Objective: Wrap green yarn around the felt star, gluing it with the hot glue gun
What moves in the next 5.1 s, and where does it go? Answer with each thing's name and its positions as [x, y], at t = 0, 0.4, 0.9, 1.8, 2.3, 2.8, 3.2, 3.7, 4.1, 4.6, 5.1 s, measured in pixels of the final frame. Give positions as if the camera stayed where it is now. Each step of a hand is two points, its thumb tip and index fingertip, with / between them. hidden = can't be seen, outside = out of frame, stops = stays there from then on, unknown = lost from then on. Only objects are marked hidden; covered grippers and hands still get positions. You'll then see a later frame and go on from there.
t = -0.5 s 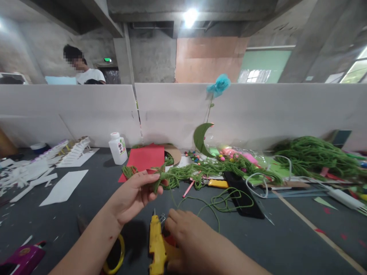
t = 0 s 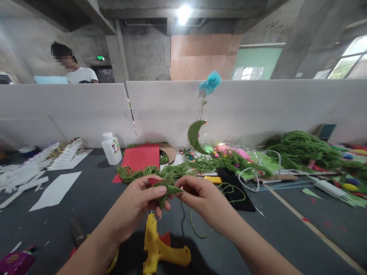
yarn-wrapped felt star: [166, 191] [165, 187] [164, 191] [168, 200] [171, 200] [172, 204] [172, 201] [175, 205] [174, 207] [174, 203] [172, 211]
green yarn strand: [193, 220] [193, 207] [193, 224] stops
left hand: [169, 187]/[168, 187] [167, 186]/[169, 185] [173, 193]/[164, 179] [177, 197]/[177, 203] [178, 197]/[178, 205] [175, 201]/[178, 207] [171, 197]/[174, 203] [172, 198]/[177, 205] [172, 200]/[177, 210] [170, 203]/[175, 198] [171, 202]/[170, 201]
right hand: [178, 193]/[175, 194] [187, 185]/[182, 191] [181, 198]/[178, 207] [187, 190]/[186, 198] [187, 191]/[186, 199] [186, 188]/[185, 195] [186, 191]/[187, 198] [182, 195]/[183, 197] [181, 196]/[185, 200] [184, 198]/[184, 204] [179, 200]/[179, 202]

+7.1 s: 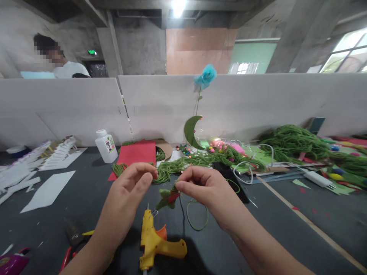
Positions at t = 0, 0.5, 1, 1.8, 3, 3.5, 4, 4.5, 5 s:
yarn-wrapped felt star: [168, 198] [165, 207] [166, 209] [164, 229] [163, 206] [166, 209] [167, 220] [161, 231] [166, 201]
green yarn strand: [189, 218] [188, 219] [188, 219] [189, 219] [187, 220] [188, 219] [191, 225] [188, 225] [188, 219]
left hand: [155, 176]/[157, 181] [165, 189]/[163, 192] [165, 188]/[162, 188] [172, 200]/[177, 200] [162, 189]/[163, 194] [165, 192]/[164, 197] [169, 198]/[166, 204] [167, 205]/[170, 207] [157, 182]/[160, 182]
right hand: [177, 184]/[180, 189] [172, 189]/[171, 187] [175, 191]/[176, 194] [170, 198]/[173, 196] [173, 190]/[174, 191] [177, 195]/[179, 201] [176, 202]/[181, 205] [170, 205]/[166, 204] [179, 190]/[177, 196]

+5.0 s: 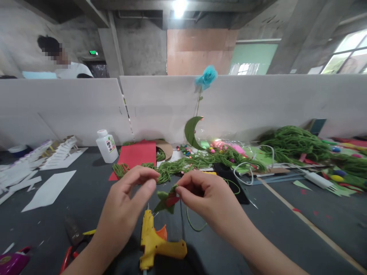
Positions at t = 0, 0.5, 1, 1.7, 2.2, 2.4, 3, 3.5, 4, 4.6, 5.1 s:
yarn-wrapped felt star: [167, 201] [167, 205] [171, 218] [173, 227] [166, 209] [166, 212] [164, 205] [166, 212] [161, 211] [171, 206] [168, 210]
green yarn strand: [189, 219] [189, 220] [193, 226] [199, 230] [195, 229] [195, 229] [194, 235] [197, 229] [196, 229] [195, 231] [196, 233]
left hand: [158, 182]/[161, 182] [162, 191]/[162, 196] [167, 199]/[165, 204] [173, 196]/[179, 193] [169, 192]/[173, 197] [169, 192]/[173, 199] [163, 187]/[165, 194] [165, 190]/[167, 196] [164, 181]/[174, 189] [165, 200]/[168, 203] [164, 195]/[161, 197]
right hand: [180, 190]/[178, 196] [176, 194]/[176, 196] [177, 201]/[180, 203] [176, 196]/[180, 200] [177, 191]/[178, 196] [178, 192]/[178, 198] [178, 195]/[176, 202] [176, 196]/[175, 194] [177, 192]/[178, 199] [176, 194]/[176, 200] [177, 195]/[175, 203]

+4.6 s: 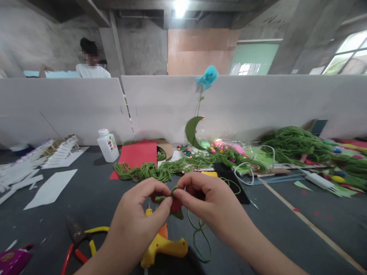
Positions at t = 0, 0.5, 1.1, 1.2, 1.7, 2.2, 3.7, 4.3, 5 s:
yarn-wrapped felt star: [173, 205] [170, 208] [175, 219] [175, 221] [166, 202] [166, 215] [172, 202] [174, 208] [169, 197]
left hand: [167, 199]/[170, 202] [166, 194]/[164, 195] [171, 201]/[167, 202] [172, 200]/[168, 202] [169, 186]/[166, 188] [172, 190]/[170, 192] [171, 190]/[169, 188] [174, 196]/[174, 191] [167, 187]/[171, 184]
right hand: [178, 192]/[178, 198] [179, 194]/[177, 202] [176, 197]/[169, 189] [177, 197]/[177, 193] [177, 192]/[179, 191] [177, 194]/[170, 189] [183, 190]/[184, 194] [184, 195]/[187, 199] [177, 192]/[179, 194]

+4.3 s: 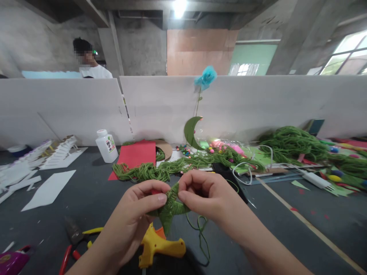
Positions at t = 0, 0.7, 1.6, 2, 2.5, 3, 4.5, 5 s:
yarn-wrapped felt star: [170, 208] [165, 197] [164, 210] [163, 222] [164, 206] [164, 202] [165, 208] [169, 213]
left hand: [170, 196]/[170, 191] [164, 187]/[168, 185] [164, 192]/[163, 195] [164, 196]/[163, 197] [164, 186]/[171, 195] [163, 190]/[164, 195] [167, 188]/[170, 190] [167, 192]/[168, 199]
right hand: [180, 195]/[183, 199] [174, 192]/[175, 194] [176, 195]/[176, 199] [172, 199]/[164, 191] [176, 194]/[179, 200] [176, 187]/[177, 193] [178, 199]/[176, 203] [176, 201]/[177, 206]

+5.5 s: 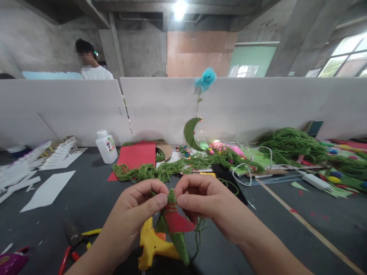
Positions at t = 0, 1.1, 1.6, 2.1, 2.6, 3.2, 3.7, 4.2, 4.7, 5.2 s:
yarn-wrapped felt star: [174, 222] [167, 219] [168, 214] [166, 216] [173, 238] [175, 250] [171, 246] [157, 244] [161, 223] [163, 208]
green yarn strand: [197, 232] [198, 234] [201, 242] [194, 234] [199, 240] [202, 243] [197, 243] [188, 245] [194, 237] [191, 239]
left hand: [169, 194]/[167, 199] [170, 194]/[171, 205] [167, 190]/[165, 205] [162, 195]/[162, 209] [175, 208]/[170, 226] [178, 211]/[175, 227] [175, 210]/[169, 227] [171, 208]/[164, 210] [167, 194]/[167, 212] [166, 191]/[166, 200]
right hand: [175, 200]/[178, 202] [175, 199]/[174, 204] [177, 204]/[176, 209] [179, 204]/[173, 211] [187, 219]/[188, 228] [186, 224]/[187, 229] [178, 221]/[186, 218] [167, 220]/[177, 220] [176, 210]/[180, 210] [177, 203]/[173, 208]

